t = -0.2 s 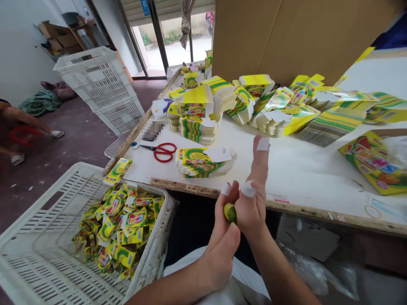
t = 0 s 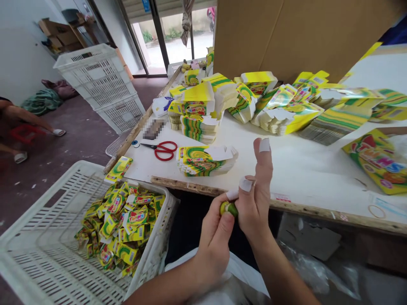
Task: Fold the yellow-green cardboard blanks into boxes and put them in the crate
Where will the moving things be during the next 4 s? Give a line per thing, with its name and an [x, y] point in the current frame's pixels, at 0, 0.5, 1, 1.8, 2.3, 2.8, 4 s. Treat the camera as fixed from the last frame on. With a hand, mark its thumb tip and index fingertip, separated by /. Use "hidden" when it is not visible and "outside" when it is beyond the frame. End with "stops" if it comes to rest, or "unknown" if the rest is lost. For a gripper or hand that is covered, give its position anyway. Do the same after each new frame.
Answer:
small green fruit: [228, 208] hidden hidden [233, 187] hidden hidden hidden
yellow-green cardboard box blank: [201, 153] [201, 153] [201, 153] [201, 153] [201, 153] [201, 153] [184, 158]
right hand: [250, 176]/[265, 139] [263, 179]/[277, 153] [259, 177]/[263, 158] [235, 184]/[228, 180] unknown

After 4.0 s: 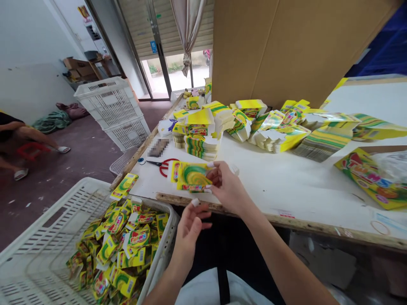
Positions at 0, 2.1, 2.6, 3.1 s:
yellow-green cardboard box blank: [192, 175] [213, 213] [203, 221] [205, 218]
left hand: [200, 215]/[201, 203] [206, 225]/[203, 211] [204, 229]/[198, 210] [203, 234]/[203, 203]

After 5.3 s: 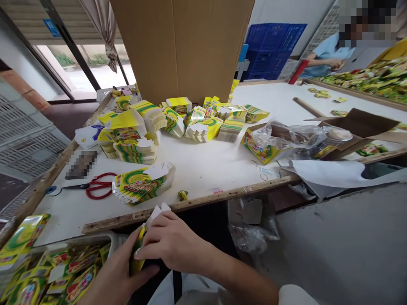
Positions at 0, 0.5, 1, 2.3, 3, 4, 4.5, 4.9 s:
yellow-green cardboard box blank: [141, 243] [153, 236] [148, 238] [138, 229] [122, 242] hidden hidden hidden
yellow-green cardboard box blank: [140, 177] [140, 177] [140, 177] [140, 177] [140, 177] [94, 237] [128, 227] [134, 246]
left hand: [147, 260]/[142, 227] [161, 242]/[146, 219] [156, 243]/[142, 220] [136, 242]/[112, 225] [103, 249]/[98, 237] [32, 282]/[97, 221] [102, 254]/[113, 224] [127, 290]/[111, 213]
right hand: [147, 246]/[137, 252] [151, 222]/[139, 221] [157, 241]/[136, 233] [155, 229]/[143, 224] [142, 247]/[140, 210] [129, 239]/[127, 216] [152, 222]/[142, 221] [162, 225]/[145, 239]

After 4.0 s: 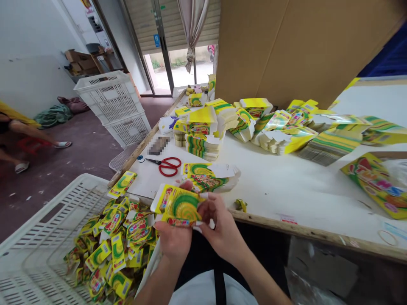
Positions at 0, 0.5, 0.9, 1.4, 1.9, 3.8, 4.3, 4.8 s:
yellow-green cardboard box blank: [180, 206] [205, 211] [205, 230] [220, 238] [213, 231] hidden hidden hidden
yellow-green cardboard box blank: [205, 170] [205, 170] [205, 170] [205, 170] [205, 170] [200, 170] [187, 195] [191, 215]
left hand: [156, 220]/[185, 195] [194, 226]/[195, 203] [212, 271]/[195, 192] [216, 251]/[221, 226] [207, 243]/[210, 222] [204, 278]/[215, 269] [178, 217]/[201, 195] unknown
right hand: [199, 221]/[202, 201] [224, 217]/[217, 213] [232, 225]/[218, 230] [221, 225]/[207, 203] [223, 234]/[222, 202] [212, 178]/[206, 166] [209, 204]/[208, 182] [206, 236]/[201, 207]

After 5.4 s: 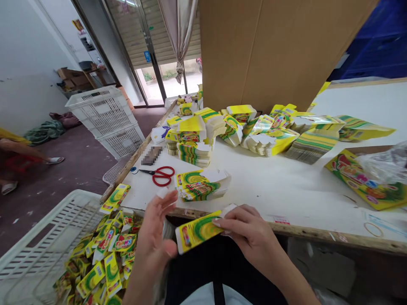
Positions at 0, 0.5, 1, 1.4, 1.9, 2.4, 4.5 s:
yellow-green cardboard box blank: [201, 230] [221, 234] [204, 238] [199, 229] [190, 235] hidden hidden
left hand: [189, 241]/[175, 194] [218, 245]/[215, 215] [209, 234]/[202, 210] [200, 238]/[190, 213] [183, 246]/[179, 226] [181, 285]/[186, 247] [210, 291]/[225, 265]
right hand: [225, 225]/[210, 227] [214, 227]/[211, 203] [205, 244]/[195, 212] [217, 239]/[204, 219] [200, 244]/[200, 208] [212, 241]/[202, 235] [220, 251]/[210, 252]

